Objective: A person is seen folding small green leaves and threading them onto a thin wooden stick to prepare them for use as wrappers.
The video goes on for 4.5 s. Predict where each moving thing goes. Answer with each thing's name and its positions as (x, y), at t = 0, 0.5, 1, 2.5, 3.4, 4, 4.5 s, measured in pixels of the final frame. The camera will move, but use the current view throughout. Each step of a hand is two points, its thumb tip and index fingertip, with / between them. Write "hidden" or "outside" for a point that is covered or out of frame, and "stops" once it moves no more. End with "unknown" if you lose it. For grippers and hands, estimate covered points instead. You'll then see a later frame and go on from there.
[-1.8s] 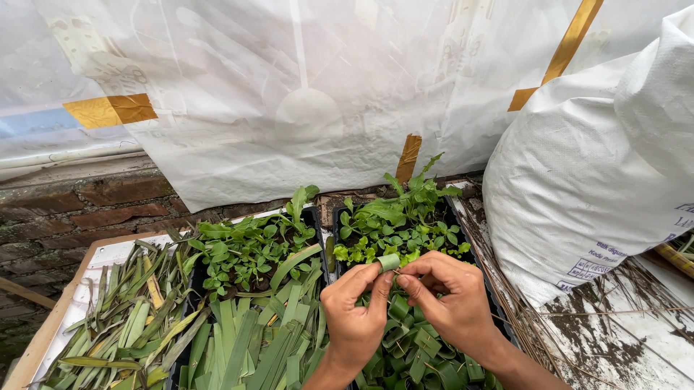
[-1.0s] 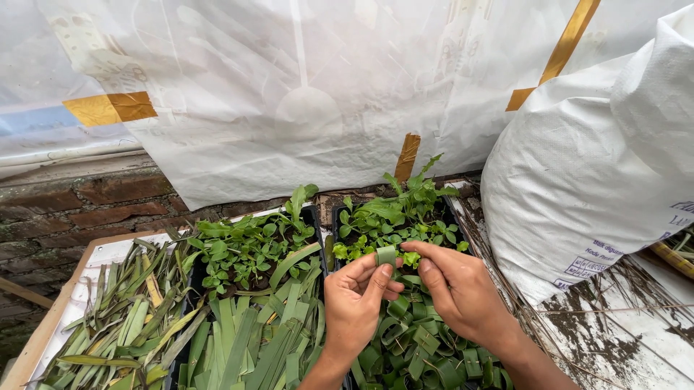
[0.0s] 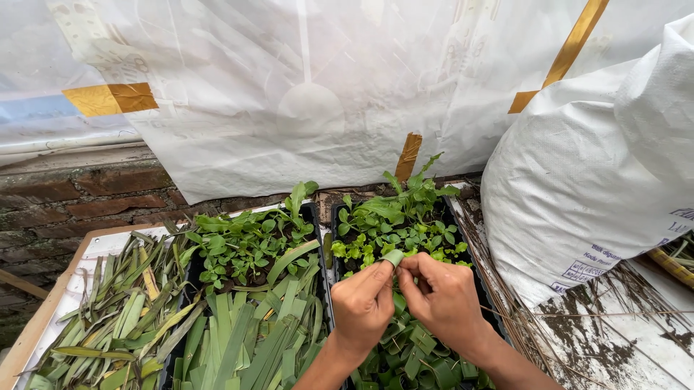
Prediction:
green leaf strip: (393, 258) (384, 250) (391, 263) (394, 270) (405, 264) (398, 263) (352, 242)
thin wooden stick: (397, 265) (393, 261) (489, 267) (454, 274) (432, 270) hidden hidden
left hand: (391, 269)/(397, 256) (384, 263)/(382, 245) (382, 264)/(391, 257) (387, 272)/(395, 273) (400, 274)/(400, 267) (397, 277)/(397, 273) (351, 254)/(354, 244)
right hand: (400, 273)/(399, 272) (399, 264)/(396, 257) (403, 268)/(402, 264) (403, 275)/(399, 270) (450, 229)/(452, 232) (412, 274)/(413, 272) (425, 271)/(426, 281)

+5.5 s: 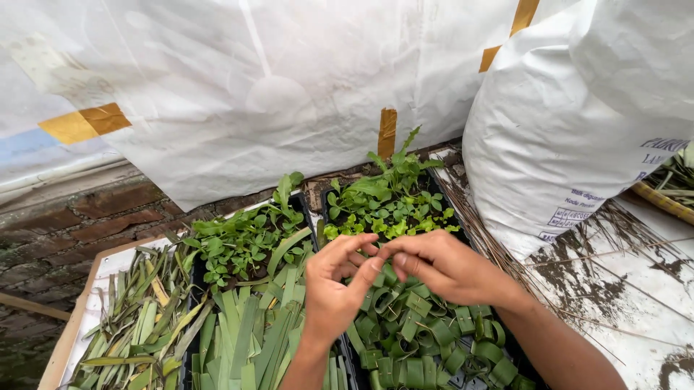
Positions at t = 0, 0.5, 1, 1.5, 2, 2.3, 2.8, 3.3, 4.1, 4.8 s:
thin wooden stick: hidden (374, 248) (404, 275) (390, 333) (398, 297) (402, 278) (408, 247) (508, 242) (470, 266) (366, 289)
left hand: (381, 260)/(379, 237) (363, 249)/(367, 247) (333, 250)/(338, 249) (286, 234)/(287, 233) (317, 254)/(321, 250) (310, 255)/(314, 252) (357, 269)/(369, 272) (410, 330)/(436, 295) (266, 317)/(270, 327) (343, 225)/(338, 214)
right hand: (393, 260)/(384, 273) (383, 256)/(371, 251) (426, 208)/(411, 202) (463, 192)/(468, 155) (376, 288)/(357, 252) (364, 312)/(365, 315) (429, 215)/(425, 219) (534, 187)/(527, 171) (406, 242)/(389, 241) (369, 272)/(356, 273)

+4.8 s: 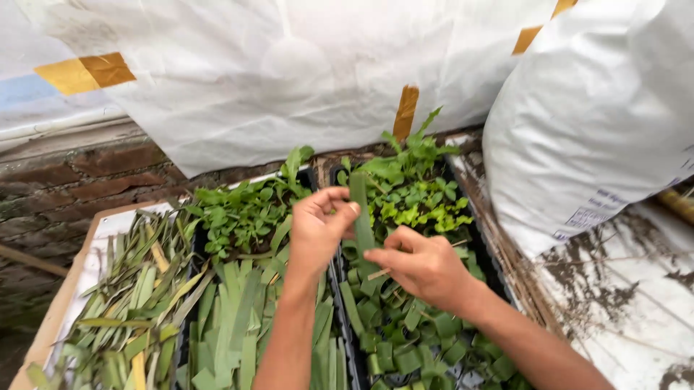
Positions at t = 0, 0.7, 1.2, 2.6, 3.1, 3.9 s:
green leaf strip: (361, 213) (392, 237) (398, 220) (388, 215) (389, 218) (392, 223)
thin wooden stick: (380, 274) (418, 227) (435, 220) (405, 228) (405, 232) (405, 236)
left hand: (359, 205)/(354, 193) (371, 230)/(385, 234) (398, 236)/(397, 226) (391, 229)/(393, 215) (393, 234)/(391, 221) (394, 237)/(394, 231)
right hand: (383, 256)/(369, 257) (399, 243)/(394, 253) (404, 236)/(396, 234) (414, 239)/(410, 226) (411, 244)/(408, 235) (411, 245)/(409, 237)

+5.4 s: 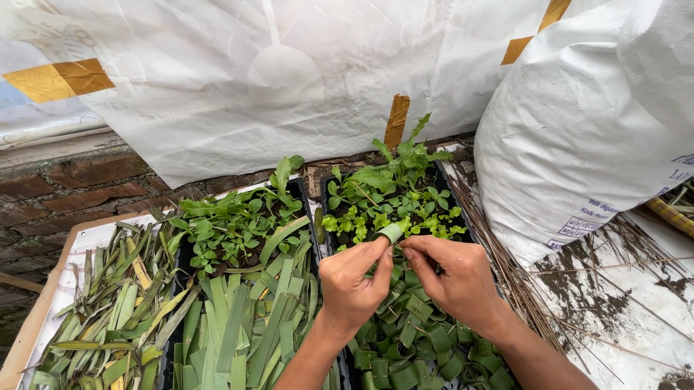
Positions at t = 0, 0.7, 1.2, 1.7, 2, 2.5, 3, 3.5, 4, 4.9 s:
green leaf strip: (390, 233) (391, 231) (391, 232) (392, 246) (397, 255) (402, 258) (396, 243) (393, 231) hidden hidden
thin wooden stick: (400, 247) (399, 246) (476, 256) (440, 256) (442, 261) (442, 265) (441, 260) hidden hidden hidden
left hand: (388, 247)/(390, 242) (387, 245)/(390, 234) (387, 246)/(388, 236) (386, 246)/(392, 245) (391, 255)/(399, 253) (398, 260)/(403, 257) (394, 255)/(400, 252) (396, 245)/(394, 238) (392, 263)/(405, 238) (265, 316)/(265, 302)
right hand: (406, 254)/(403, 243) (405, 251)/(402, 244) (409, 249)/(404, 244) (407, 249)/(401, 247) (408, 254)/(406, 259) (412, 263)/(407, 256) (408, 255)/(416, 247) (407, 235)/(406, 239) (456, 206)/(455, 207) (424, 234)/(416, 231)

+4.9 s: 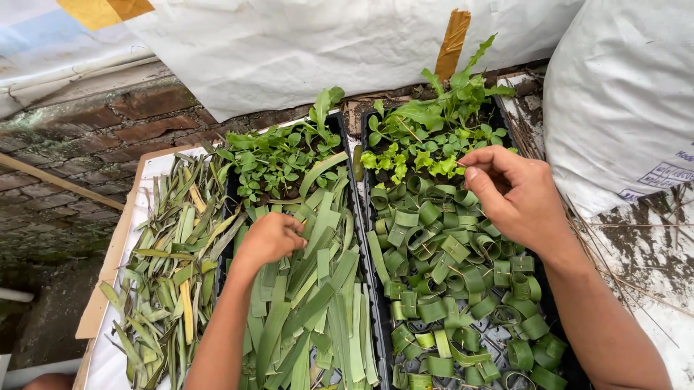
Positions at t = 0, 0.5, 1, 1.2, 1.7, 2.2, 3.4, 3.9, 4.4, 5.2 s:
green leaf strip: hidden (396, 188) (419, 193) (419, 200) (428, 212) (434, 182) (434, 185) (417, 179) (417, 179) (428, 186)
thin wooden stick: hidden hidden hidden (456, 190) (474, 187) (489, 179) (568, 221) stops
left hand: (303, 245)/(304, 233) (391, 164)/(382, 148) (398, 179)/(424, 176) (395, 182)/(425, 181) (406, 194)/(432, 190) (418, 188)/(417, 185) (441, 204)/(448, 185) (427, 195)/(431, 178) (427, 194)/(429, 178) (428, 199)/(433, 191)
right hand: (469, 172)/(460, 169) (421, 211)/(411, 215) (420, 207)/(439, 218) (426, 205)/(420, 212) (450, 201)/(429, 210) (440, 195)/(441, 199) (438, 203)/(445, 198) (441, 206)/(437, 202) (443, 208)/(442, 193) (443, 204)/(446, 204)

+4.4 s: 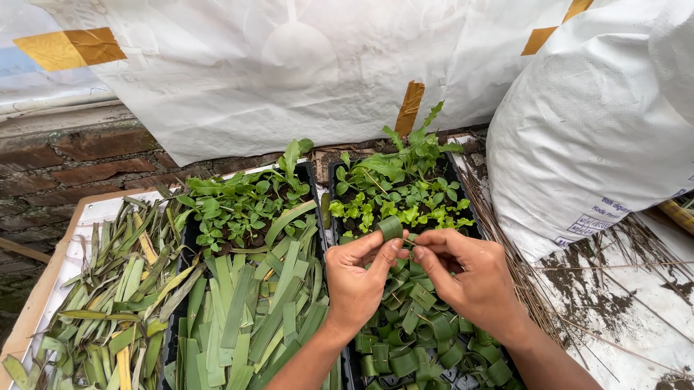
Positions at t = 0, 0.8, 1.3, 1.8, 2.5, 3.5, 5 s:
green leaf strip: (390, 229) (401, 235) (402, 234) (397, 229) (391, 221) (384, 238) (367, 238)
left hand: (401, 242)/(402, 228) (401, 247)/(406, 240) (401, 244)/(406, 239) (398, 239)/(401, 230) (388, 233)/(391, 224) (382, 238)/(388, 229) (377, 231)/(382, 238)
right hand: (415, 256)/(413, 241) (414, 252)/(417, 251) (412, 251)/(412, 250) (408, 244)/(407, 245) (395, 232)/(398, 241) (402, 238)/(403, 242) (442, 215)/(432, 216)

